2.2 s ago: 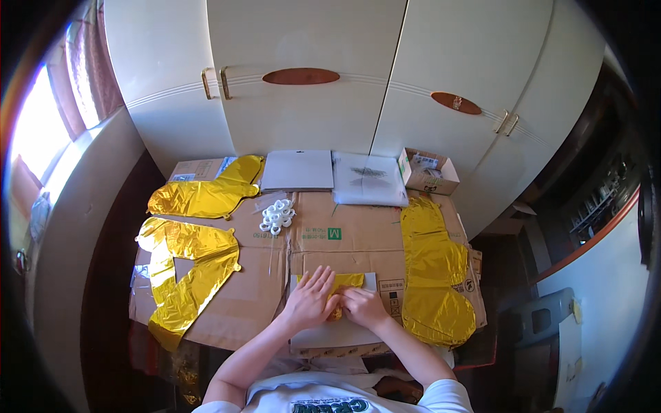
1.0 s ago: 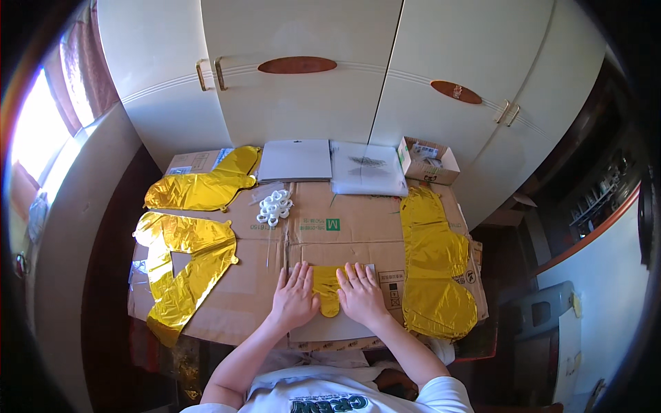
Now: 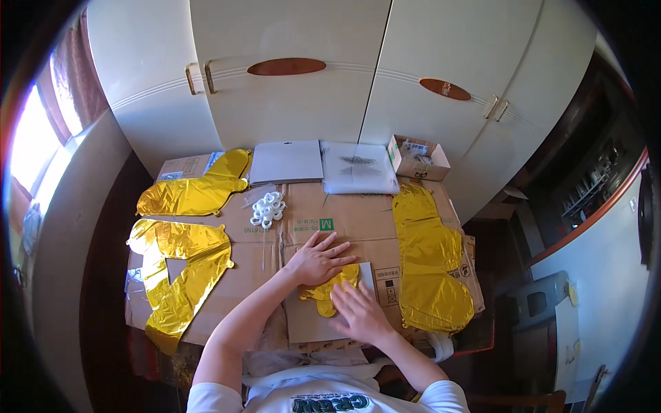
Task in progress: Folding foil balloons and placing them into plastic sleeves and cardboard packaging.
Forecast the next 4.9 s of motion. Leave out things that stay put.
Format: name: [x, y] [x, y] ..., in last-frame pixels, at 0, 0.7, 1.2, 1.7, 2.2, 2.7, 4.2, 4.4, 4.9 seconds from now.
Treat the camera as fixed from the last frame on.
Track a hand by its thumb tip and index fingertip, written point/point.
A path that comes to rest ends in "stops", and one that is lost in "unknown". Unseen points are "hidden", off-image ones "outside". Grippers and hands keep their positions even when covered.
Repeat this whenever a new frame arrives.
folded gold foil balloon: [328, 288] [329, 292] [330, 295] [329, 294] [329, 294] [329, 275] [328, 252] [329, 252] [330, 258]
gray cardboard backing card: [329, 307] [337, 309] [430, 304] [420, 294] [382, 341] [343, 319] [334, 310] stops
right hand: [332, 321]/[333, 293] [344, 332]/[338, 319] [440, 330]/[435, 323] [427, 316]/[422, 307] [393, 364]/[387, 357] [348, 348]/[342, 334] [320, 331]/[317, 305] stops

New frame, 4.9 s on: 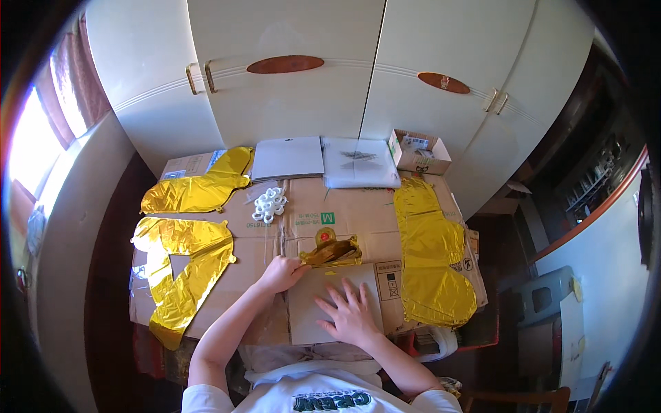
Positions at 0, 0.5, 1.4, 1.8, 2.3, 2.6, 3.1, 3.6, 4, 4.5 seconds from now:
folded gold foil balloon: [332, 253] [335, 288] [325, 289] [332, 290] [343, 289] [343, 289] [344, 287] [335, 286] [335, 288] [325, 290]
left hand: [303, 271]/[300, 267] [306, 295]/[320, 278] [309, 305]/[318, 282] [333, 290]/[328, 264] [336, 296]/[338, 271] [336, 299]/[338, 272] [341, 303]/[342, 275] [341, 302]/[341, 276] [336, 301]/[325, 272] [306, 294]/[299, 268]
right hand: [319, 321]/[317, 298] [320, 320]/[324, 297] [323, 298]/[330, 269] [326, 296]/[331, 269] [347, 353]/[341, 322] [345, 349]/[342, 316] [342, 345]/[347, 308] [341, 290]/[342, 267] [342, 293]/[349, 268] [341, 293]/[348, 268]

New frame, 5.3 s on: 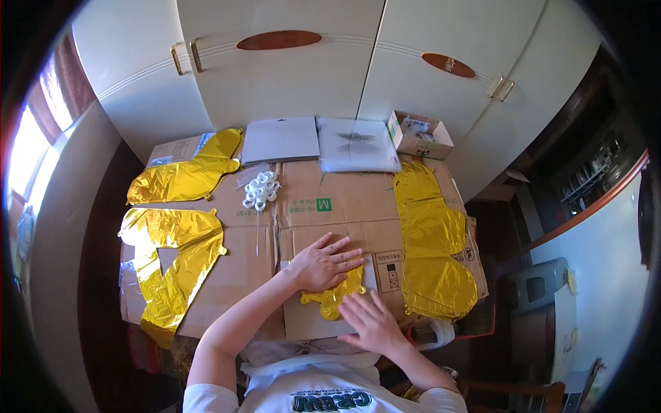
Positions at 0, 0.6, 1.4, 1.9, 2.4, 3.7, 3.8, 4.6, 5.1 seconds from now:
gray cardboard backing card: [329, 305] [343, 315] [422, 273] stops
left hand: [346, 277]/[362, 258] [348, 274]/[362, 255] [348, 284]/[365, 261] [348, 290]/[365, 258] [348, 287]/[365, 257] [349, 272]/[363, 251] stops
right hand: [342, 330]/[344, 305] [355, 340]/[351, 334] [429, 306]/[420, 294] [365, 303]/[362, 291] [342, 316]/[340, 307] [330, 293]/[333, 288] [329, 291]/[333, 288] [331, 297]/[335, 294] [333, 303]/[328, 293]

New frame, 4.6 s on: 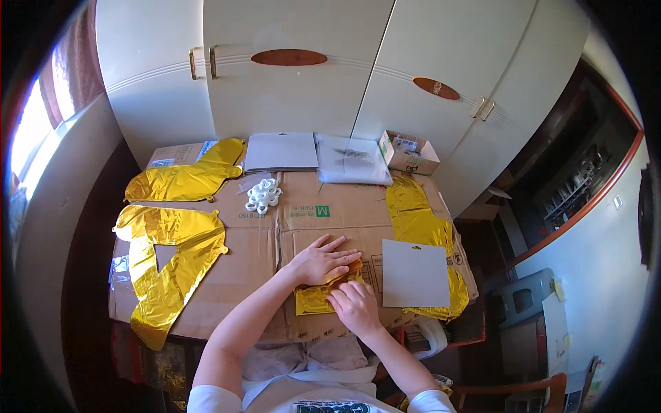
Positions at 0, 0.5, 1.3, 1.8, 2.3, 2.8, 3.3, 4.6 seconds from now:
left hand: [346, 271]/[359, 253] [347, 275]/[360, 254] [346, 275]/[359, 252] [347, 289]/[360, 254] [345, 278]/[361, 260] [346, 278]/[360, 256] [313, 310]/[316, 282] [296, 287]/[303, 281]
right hand: [329, 298]/[334, 295] [332, 304]/[327, 295] [304, 314]/[317, 298] [319, 322]/[334, 302] [324, 319]/[329, 297] [325, 319]/[327, 296] [324, 319]/[326, 298] [399, 254]/[387, 234]

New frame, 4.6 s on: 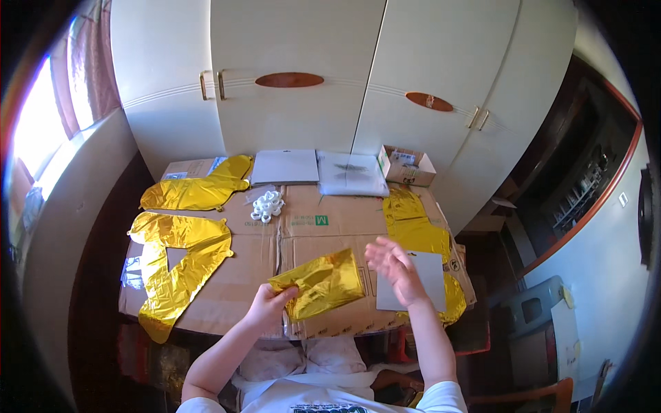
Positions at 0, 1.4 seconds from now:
folded gold foil balloon: [318, 284] [309, 257]
left hand: [293, 289]/[300, 284] [283, 261]/[290, 257]
right hand: [386, 255]/[377, 239] [337, 250]/[332, 251]

